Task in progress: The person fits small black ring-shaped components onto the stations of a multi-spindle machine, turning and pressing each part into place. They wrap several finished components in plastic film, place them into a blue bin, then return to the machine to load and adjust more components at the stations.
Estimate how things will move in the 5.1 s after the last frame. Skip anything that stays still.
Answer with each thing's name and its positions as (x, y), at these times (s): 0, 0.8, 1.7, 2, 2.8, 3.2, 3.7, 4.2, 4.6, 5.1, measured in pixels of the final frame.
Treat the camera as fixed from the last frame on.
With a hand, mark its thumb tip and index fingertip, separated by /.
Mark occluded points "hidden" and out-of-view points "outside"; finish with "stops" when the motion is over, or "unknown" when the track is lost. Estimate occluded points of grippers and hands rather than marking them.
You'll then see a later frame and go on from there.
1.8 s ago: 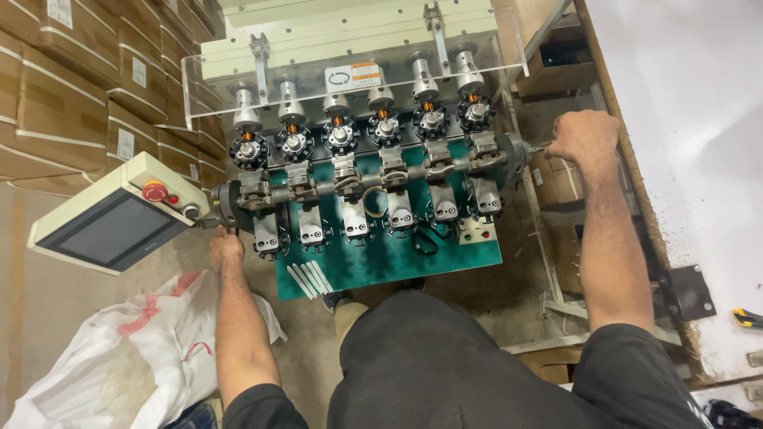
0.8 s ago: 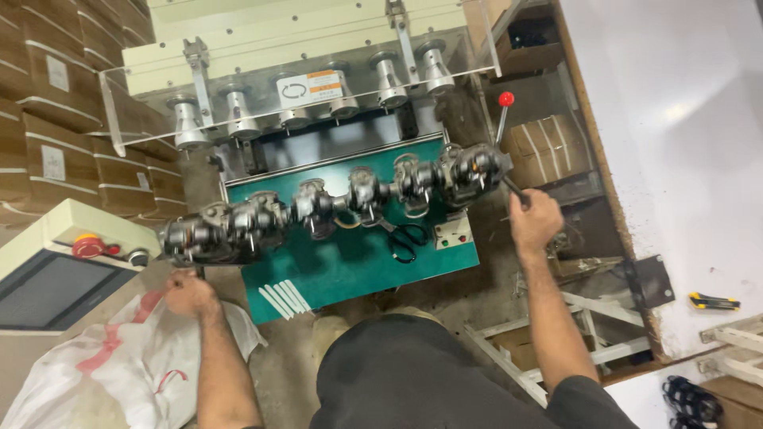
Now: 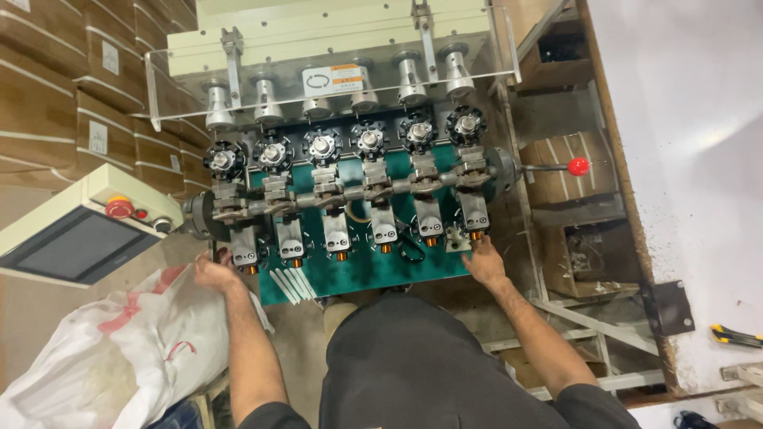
masking tape roll: (359, 211) (359, 225) (316, 322) (328, 324) (352, 330) (328, 320) (328, 331) (327, 330) (332, 331) (320, 331)
left hand: (197, 248)/(204, 242) (245, 255)/(269, 252) (329, 310)/(328, 310) (325, 272)/(325, 263) (342, 335)/(342, 330) (331, 303)/(328, 298) (320, 269)/(311, 258) (319, 275)/(315, 274) (313, 267)/(307, 258) (307, 267)/(298, 260)
right hand: (462, 245)/(469, 235) (342, 241)/(337, 230) (319, 313)/(327, 310) (324, 297)/(330, 297) (353, 309)/(351, 309) (323, 310)/(327, 297) (330, 300)/(325, 301) (316, 299)/(319, 300) (331, 301)/(326, 300) (312, 302)/(314, 303)

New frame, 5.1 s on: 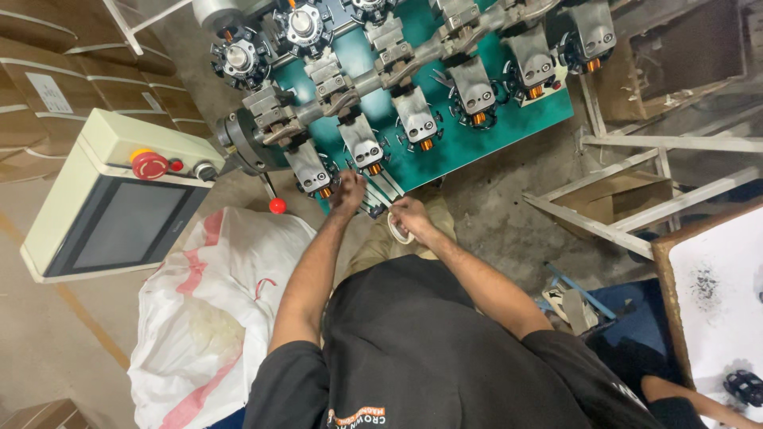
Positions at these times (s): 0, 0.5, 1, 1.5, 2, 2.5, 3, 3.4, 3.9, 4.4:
masking tape roll: (401, 228) (421, 230) (421, 141) (415, 122) stops
black-handled scissors: (459, 100) (459, 100) (459, 100) (468, 120) (562, 162) outside outside outside outside outside
left hand: (366, 167)/(352, 162) (369, 169)/(349, 160) (308, 246)/(312, 257) (325, 225)/(330, 226) (445, 181)/(447, 176) outside outside outside outside outside
right hand: (385, 202)/(385, 202) (407, 206)/(401, 206) (430, 142)/(437, 126) (452, 133)/(467, 130) (575, 182)/(567, 180) outside outside outside outside outside

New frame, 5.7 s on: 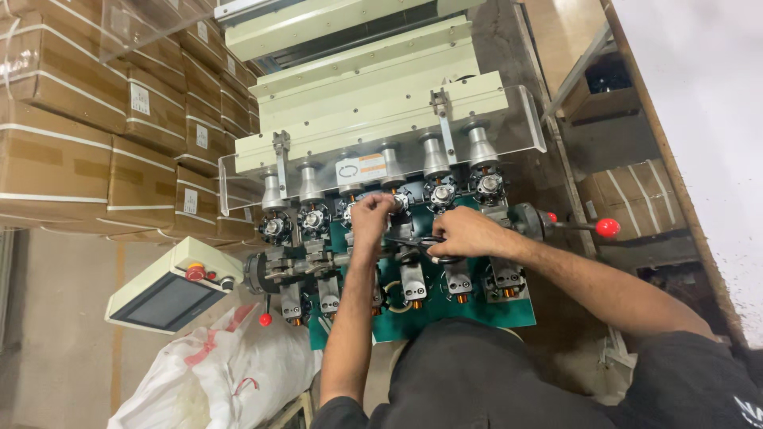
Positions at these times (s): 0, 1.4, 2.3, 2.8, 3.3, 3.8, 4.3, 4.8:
black-handled scissors: (422, 243) (401, 254) (328, 260) (354, 258) (297, 258) (311, 271) (375, 317) (469, 318)
left hand: (390, 199)/(392, 199) (339, 226)/(341, 224) (314, 212)/(317, 208) (310, 248)/(312, 238) (275, 239)/(276, 238) (260, 239)/(262, 235) (263, 247)/(268, 241) (285, 321)/(286, 314)
right hand: (433, 254)/(441, 239) (412, 265)/(419, 249) (338, 269)/(349, 253) (364, 266)/(375, 251) (300, 271)/(314, 255) (313, 286)/(328, 269) (378, 324)/(379, 314) (465, 328)/(476, 321)

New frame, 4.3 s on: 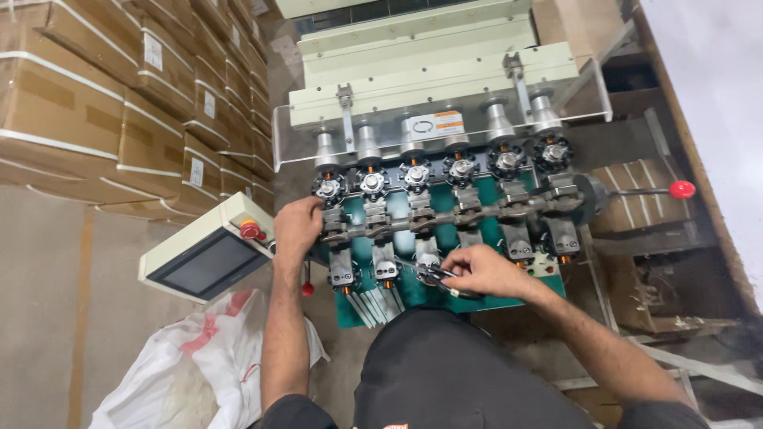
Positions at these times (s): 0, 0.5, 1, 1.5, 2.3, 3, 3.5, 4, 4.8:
black-handled scissors: (444, 278) (505, 292) (494, 284) stops
black stator with copper winding: (345, 281) (345, 281) (345, 281) (344, 286) (359, 314) (389, 315) (385, 314) (359, 347) (385, 325)
left hand: (316, 207)/(320, 201) (332, 288)/(333, 281) (326, 294)/(324, 289) (326, 257)/(345, 259) (370, 309)/(366, 302) (365, 299)/(388, 296) (384, 312)/(383, 302) (365, 345)/(362, 334) (388, 329)/(384, 307)
right hand: (448, 284)/(446, 276) (502, 302)/(510, 296) (467, 317)/(473, 315) (361, 265)/(347, 274) (400, 318)/(400, 317) (396, 302)/(394, 296) (410, 321)/(414, 325) (399, 310)/(398, 314) (405, 314)/(406, 307)

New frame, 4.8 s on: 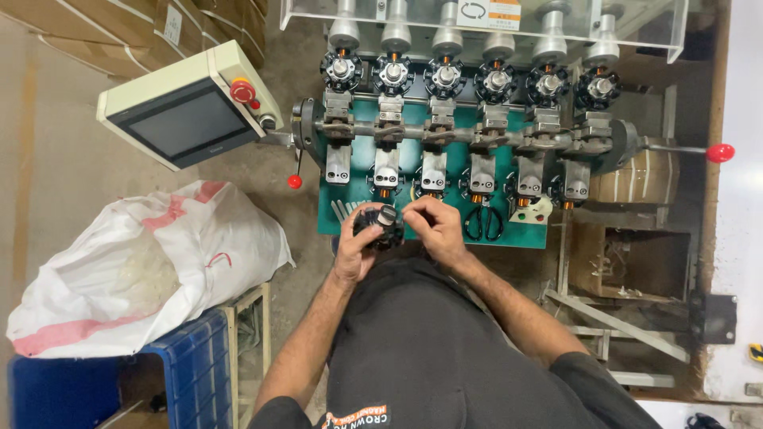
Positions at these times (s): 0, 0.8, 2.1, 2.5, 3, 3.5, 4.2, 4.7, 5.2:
black stator with copper winding: (379, 226) (385, 209) (391, 194) stops
black stator with copper winding: (385, 185) (385, 185) (419, 235) (405, 215) (345, 218) (335, 254) (364, 227) (358, 217) (345, 228)
white tape strip: (372, 221) (372, 221) (372, 221) (372, 221) (372, 221) (370, 226) (388, 222) (379, 213) (375, 227)
white tape strip: hidden hidden hidden hidden hidden (365, 224) (388, 213) (406, 223) (399, 227)
left hand: (381, 231)/(381, 209) (356, 174)/(371, 175) (420, 225)/(421, 225) (380, 193)/(402, 199) (346, 215)/(346, 212) (341, 250)/(342, 248) (376, 227)/(369, 207) (363, 215)/(355, 201) (355, 229)/(350, 214)
right hand: (401, 220)/(404, 214) (402, 204)/(396, 206) (430, 213)/(426, 210) (417, 209)/(417, 199) (389, 241)/(389, 247) (376, 232)/(376, 239) (405, 234)/(411, 243) (407, 224)/(406, 234) (401, 219)/(403, 240)

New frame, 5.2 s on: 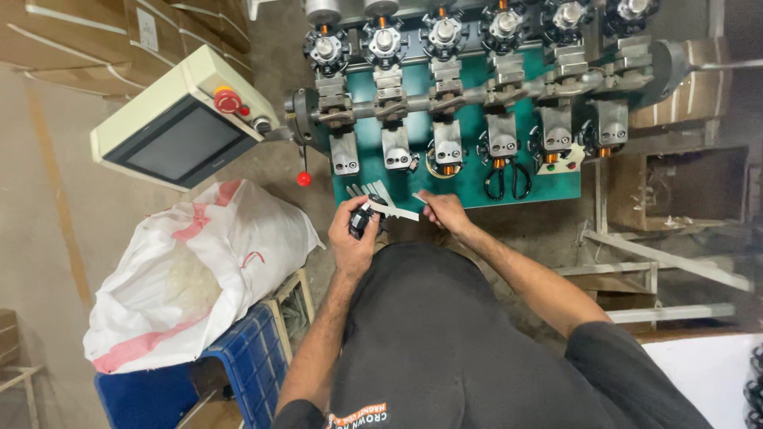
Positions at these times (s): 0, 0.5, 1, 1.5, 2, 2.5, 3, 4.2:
black stator with copper winding: (364, 218) (385, 225) (410, 221) (408, 218) (406, 165) (409, 161) stops
black stator with copper winding: (448, 160) (448, 160) (448, 160) (448, 160) (448, 160) (452, 162) (422, 201) (394, 203)
white tape strip: (395, 211) (392, 220) (433, 224) hidden hidden hidden hidden hidden
left hand: (374, 215)/(366, 200) (380, 220)/(394, 204) (409, 232)/(411, 193) (413, 204)/(409, 202) (405, 165)/(408, 167) (432, 122)/(448, 125) (425, 202)/(417, 192) (398, 196)/(395, 186)
right hand: (420, 190)/(426, 212) (412, 218)/(414, 219) (440, 227)/(432, 199) (417, 212)/(425, 207) (431, 167)/(425, 163) (470, 130)/(446, 145) (426, 187)/(429, 196) (419, 222)/(419, 219)

